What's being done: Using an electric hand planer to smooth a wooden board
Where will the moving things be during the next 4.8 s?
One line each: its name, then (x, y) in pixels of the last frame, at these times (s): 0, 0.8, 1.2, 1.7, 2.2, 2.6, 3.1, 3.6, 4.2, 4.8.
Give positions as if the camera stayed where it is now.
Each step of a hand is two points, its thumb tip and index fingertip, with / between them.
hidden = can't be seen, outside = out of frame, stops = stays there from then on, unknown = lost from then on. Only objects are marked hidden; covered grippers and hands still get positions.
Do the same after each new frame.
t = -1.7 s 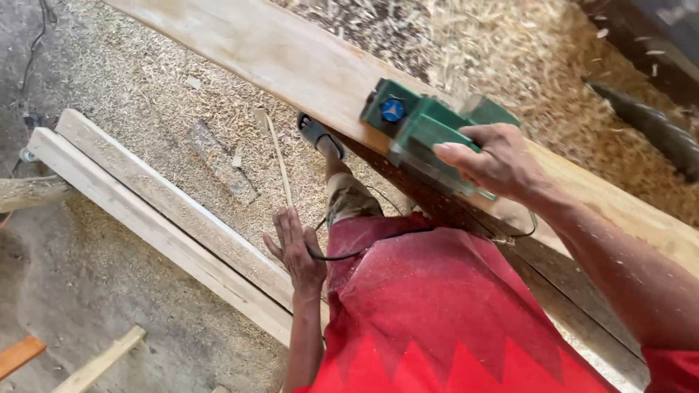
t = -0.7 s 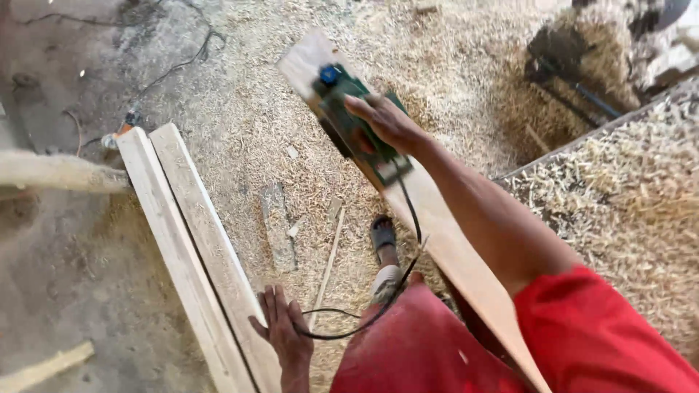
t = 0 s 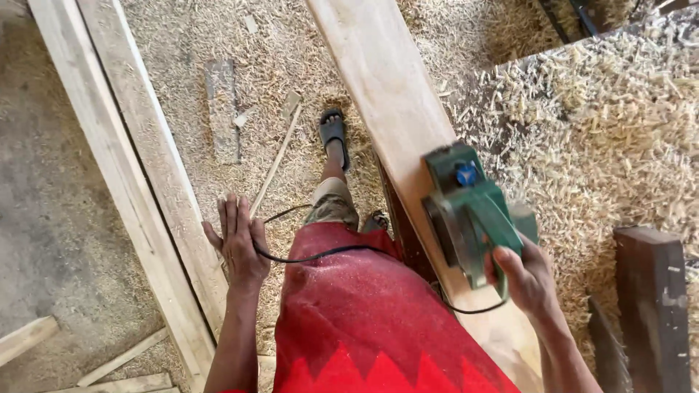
green electric hand planer: (475, 221) (414, 134) (483, 297) (450, 195) (409, 36) outside (455, 93) (449, 219) (361, 81) outside
black power cord: (333, 251) (330, 249) (320, 269) (327, 269) (356, 261) (353, 178) (328, 185) (324, 242) (329, 236) (288, 166)
left hand: (259, 222)/(245, 200) (255, 220)/(240, 199) (271, 225)/(262, 204) (276, 226)/(265, 206) (275, 222)/(259, 204) (263, 203)/(248, 186) (256, 195)/(248, 181) (266, 210)/(256, 186) (242, 222)/(232, 207) (233, 220)/(221, 203)
right hand: (498, 249)/(484, 251) (437, 117)/(436, 152) (518, 348)/(502, 333) (482, 219)/(469, 218) outside/(426, 32) outside (504, 78)/(482, 102) (486, 246)/(477, 246) (394, 58)/(390, 83) outside

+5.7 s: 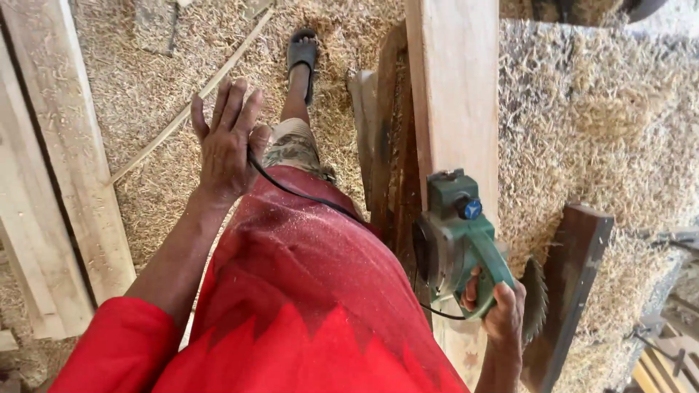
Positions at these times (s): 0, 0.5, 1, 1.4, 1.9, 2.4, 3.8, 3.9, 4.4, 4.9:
green electric hand planer: (459, 246) (471, 132) outside outside outside (454, 181) outside (484, 48) (401, 324) (399, 297)
black power cord: (311, 199) (320, 169) (322, 132) (332, 78) (299, 44) (281, 154) (271, 43) (305, 78) (302, 185) (327, 229)
left hand: (267, 127)/(260, 93) (242, 108)/(227, 76) (227, 100)/(208, 68) (214, 91)/(204, 62) (194, 70)/(177, 36) (229, 83)/(218, 50) (158, 18)/outside (159, 12)/outside (299, 102)/(302, 55) (304, 140)/(305, 93)
right hand: (500, 282)/(472, 274) (521, 151)/(485, 155) outside/(492, 9) outside outside (505, 214)/(473, 207) outside (537, 59)/(494, 79) (416, 379)/(399, 366) (407, 344)/(396, 346)

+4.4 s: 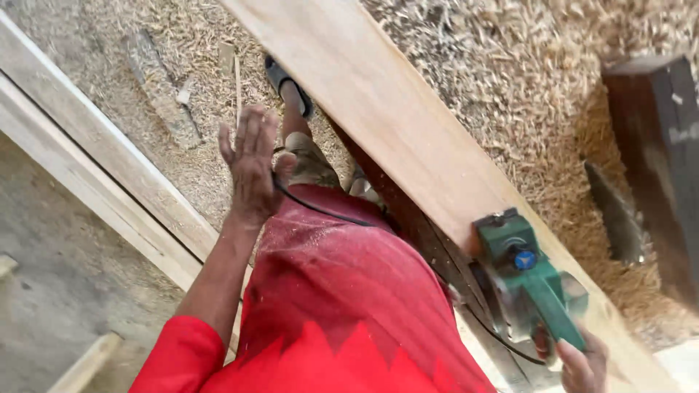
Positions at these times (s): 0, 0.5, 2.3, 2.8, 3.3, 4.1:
green electric hand planer: (526, 284) (509, 257) outside (487, 183) (536, 277) (486, 251)
black power cord: (333, 215) (380, 235) (291, 222) (395, 196) (394, 243) (393, 306)
left hand: (287, 156)/(273, 111) (306, 186)/(289, 144) (235, 271)/(207, 245) (350, 121)/(324, 77) (378, 265)/(391, 253) (361, 291)/(360, 268)
right hand: (561, 343)/(541, 328) (534, 308)/(526, 310) outside unknown

